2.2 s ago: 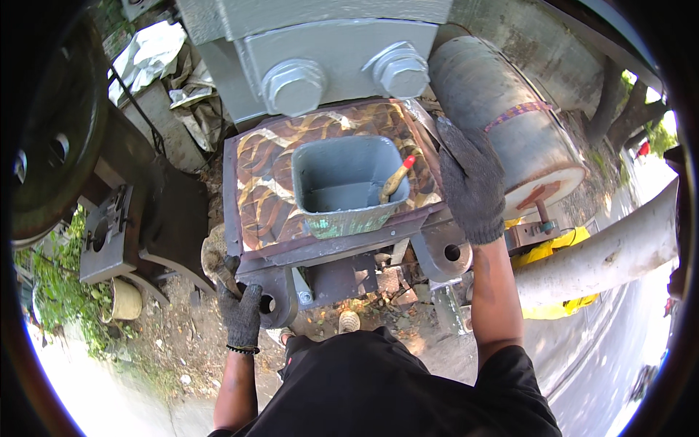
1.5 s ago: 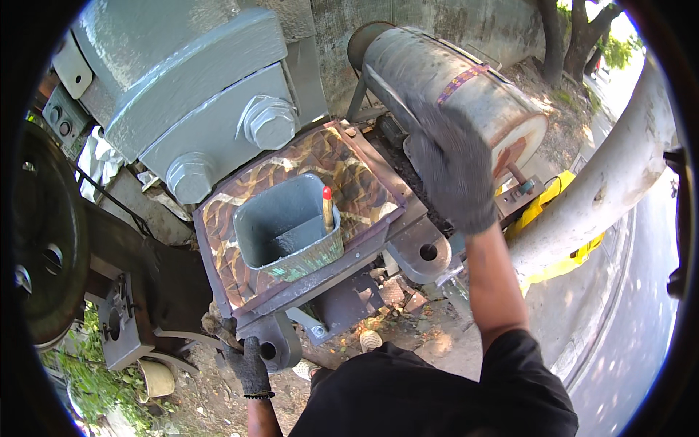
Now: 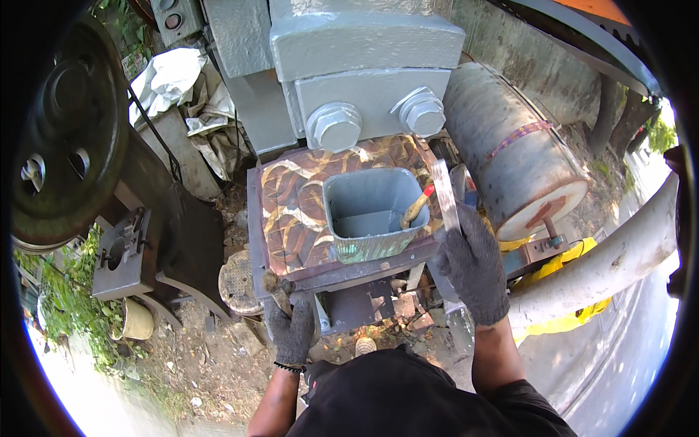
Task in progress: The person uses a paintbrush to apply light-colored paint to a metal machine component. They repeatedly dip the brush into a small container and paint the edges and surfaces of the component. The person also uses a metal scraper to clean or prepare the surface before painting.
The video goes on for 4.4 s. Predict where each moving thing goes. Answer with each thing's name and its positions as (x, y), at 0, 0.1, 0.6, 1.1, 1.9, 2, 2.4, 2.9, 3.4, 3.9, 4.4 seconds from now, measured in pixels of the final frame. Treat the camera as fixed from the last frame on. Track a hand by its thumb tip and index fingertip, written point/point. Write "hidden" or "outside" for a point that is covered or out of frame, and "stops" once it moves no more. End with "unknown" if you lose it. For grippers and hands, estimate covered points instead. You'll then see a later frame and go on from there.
flat metal scraper: (449, 208) (432, 216) (408, 186) (385, 186) (387, 184) (389, 186) (393, 191) (360, 207) (416, 184) (412, 148) (410, 147)
small rusty hammer: (278, 294) (278, 295) (271, 295) (238, 277) (224, 262) (223, 262) (221, 255) (226, 262) (220, 262) (222, 260) (222, 254)
left hand: (302, 304)/(290, 287) (303, 303)/(290, 287) (294, 305)/(286, 288) (258, 291)/(254, 273) (237, 272)/(237, 253) (237, 271)/(237, 253) (236, 268)/(238, 254) (239, 271)/(240, 257) (233, 274)/(235, 256) (237, 272)/(235, 252) (237, 269)/(237, 250)
right hand: (446, 236)/(444, 214) (433, 231)/(428, 212) (395, 200)/(403, 171) (369, 195)/(375, 176) (377, 191)/(381, 170) (378, 191)/(382, 170) (380, 203)/(387, 181) (350, 230)/(356, 209) (411, 236)/(427, 200) (409, 201)/(425, 162) (411, 199)/(425, 159)

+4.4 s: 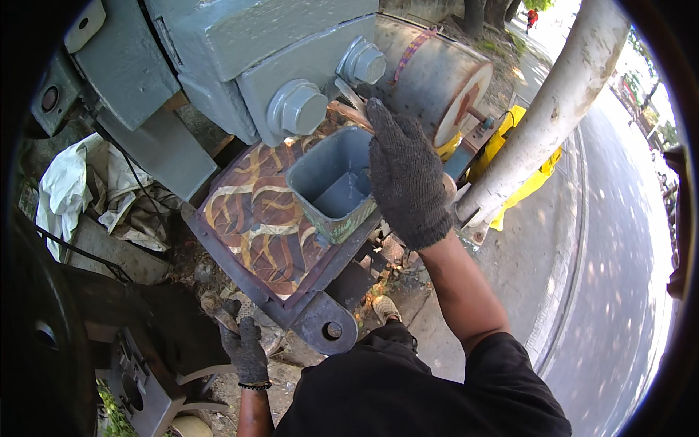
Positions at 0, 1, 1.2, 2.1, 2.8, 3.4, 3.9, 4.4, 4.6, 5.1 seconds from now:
flat metal scraper: (356, 102) (383, 140) (358, 140) (342, 142) (312, 174) (283, 227) (301, 196) (300, 168) (296, 159) (269, 159)
small rusty hammer: (223, 317) (230, 314) (229, 310) (227, 312) (227, 315) (226, 329) (225, 330) (216, 329) (215, 328) (210, 327)
left hand: (246, 320)/(231, 303) (254, 318)/(241, 303) (254, 315)/(242, 301) (250, 317)/(239, 303) (251, 319)/(239, 304) (246, 331)/(232, 315) (242, 333)/(230, 316) (234, 329)/(225, 315) (233, 329)/(224, 314) (230, 332)/(219, 316)
right hand: (380, 148)/(376, 105) (384, 160)/(373, 141) (350, 162)/(350, 137) (337, 162)/(332, 143) (312, 199)/(315, 158) (294, 270)/(290, 231) (310, 241)/(309, 196) (308, 218)/(308, 172) (301, 212)/(302, 167) (258, 212)/(277, 162)

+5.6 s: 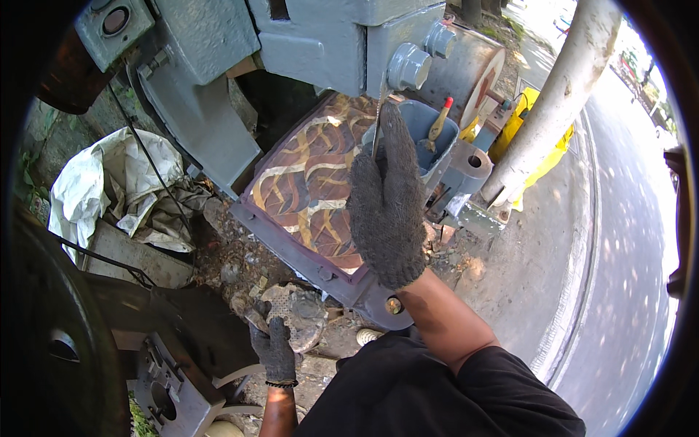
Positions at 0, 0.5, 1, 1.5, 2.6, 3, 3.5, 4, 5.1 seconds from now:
flat metal scraper: (379, 116) (400, 135) (413, 154) (399, 126) (370, 149) (351, 165) (359, 132) (352, 148) (342, 137)
small rusty hammer: (255, 318) (257, 313) (264, 313) (255, 312) (262, 320) stops
left hand: (277, 320)/(264, 307) (281, 316)/(267, 303) (287, 314)/(273, 300) (282, 319)/(269, 303) (285, 324)/(272, 310) stops
right hand: (362, 160)/(386, 112) (396, 173)/(405, 135) (416, 173)/(410, 149) (397, 155)/(397, 124) (370, 178)/(360, 159) (353, 197)/(359, 164) (355, 171)/(370, 130) (342, 180)/(365, 139) (323, 168)/(353, 130)

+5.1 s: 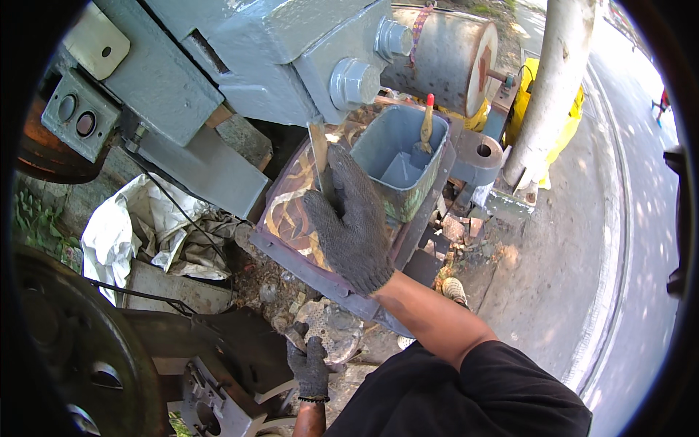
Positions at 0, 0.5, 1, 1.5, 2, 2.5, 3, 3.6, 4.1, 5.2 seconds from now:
flat metal scraper: (322, 164) (314, 159) (321, 168) (324, 180) (391, 264) (463, 206) (430, 205) (409, 187) (396, 165) (445, 163)
small rusty hammer: (293, 335) (292, 334) (295, 334) (297, 338) (307, 331) (331, 308) (344, 305) (381, 326) (379, 373) (379, 342)
left hand: (314, 339)/(302, 325) (313, 337)/(301, 324) (316, 337)/(304, 324) (318, 341)/(307, 328) (328, 335)/(316, 321) (353, 313)/(342, 297) (372, 301)/(355, 290) (406, 307)/(382, 306) (398, 352)/(376, 353) (402, 321)/(374, 322)
right hand: (308, 199)/(333, 154) (304, 197)/(329, 150) (313, 202)/(331, 157) (314, 211)/(334, 167) (396, 284)/(398, 255) (467, 236)/(460, 210) (449, 218)/(427, 202) (415, 193)/(393, 198) (404, 164)/(373, 168) (462, 187)/(447, 182)

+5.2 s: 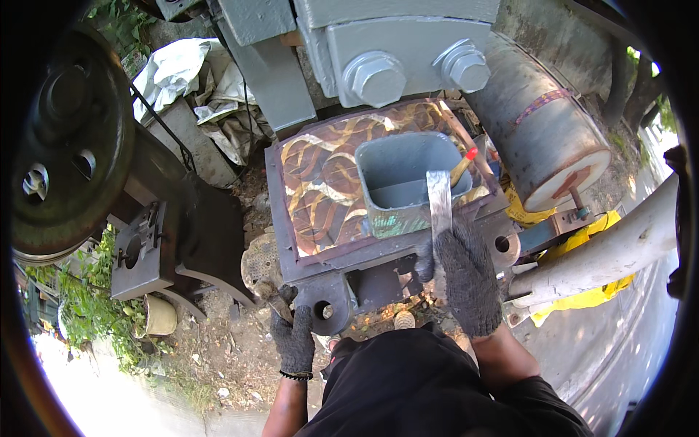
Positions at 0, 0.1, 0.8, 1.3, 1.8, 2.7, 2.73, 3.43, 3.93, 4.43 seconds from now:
flat metal scraper: (441, 219) (460, 216) (447, 239) (445, 254) (455, 163) (455, 164) (454, 165) (439, 168) (452, 143) (453, 136)
small rusty hammer: (276, 303) (290, 294) (346, 196) (341, 200) (313, 251) (299, 276) (298, 276) (292, 272) stops
left hand: (305, 305)/(288, 286) (323, 298)/(304, 277) (396, 226)/(361, 190) (386, 223)/(355, 188) (352, 263)/(316, 229) (329, 287)/(308, 262) (328, 288)/(307, 262) (319, 284)/(308, 264) stops
right hand: (436, 251)/(430, 235) (456, 248)/(456, 222) (455, 265)/(460, 232) (449, 266)/(438, 272) (458, 177)/(440, 158) (450, 174)/(442, 150) (449, 174)/(441, 149) (435, 183)/(435, 148) (445, 177)/(454, 140) (448, 172)/(454, 135)

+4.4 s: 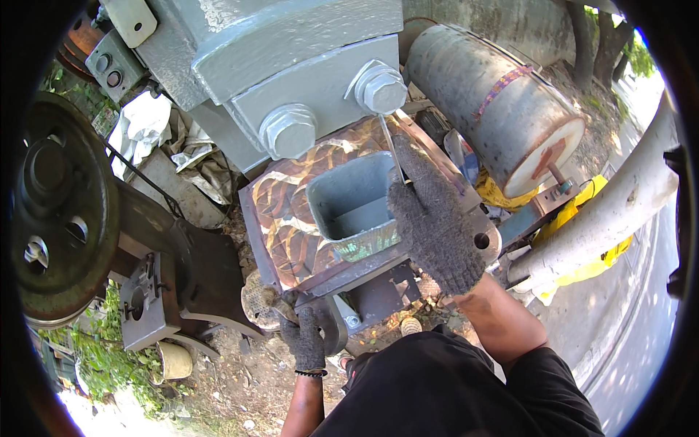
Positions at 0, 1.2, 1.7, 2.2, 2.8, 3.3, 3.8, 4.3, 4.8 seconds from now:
flat metal scraper: (394, 155) (445, 157) (417, 147) (387, 131) (431, 68) (390, 64) (395, 60) (392, 66) (444, 101)
small rusty hammer: (281, 306) (259, 305) (255, 310) (258, 310) (260, 312) (263, 322) (263, 319) (264, 315) (267, 306)
left hand: (305, 309)/(295, 296) (283, 309)/(273, 296) (282, 317)/(267, 303) (286, 315)/(271, 303) (286, 313)/(276, 306) (286, 321)/(274, 313) (287, 319)/(273, 310) (287, 317)/(274, 307) (292, 309)/(278, 297)
right hand: (394, 193)/(397, 153) (452, 185)/(454, 153) (427, 168)/(422, 141) (420, 141)/(410, 135) (473, 104)/(455, 62) (450, 86)/(416, 54) (450, 83)/(415, 48) (447, 100)/(423, 57) (493, 132)/(474, 99)

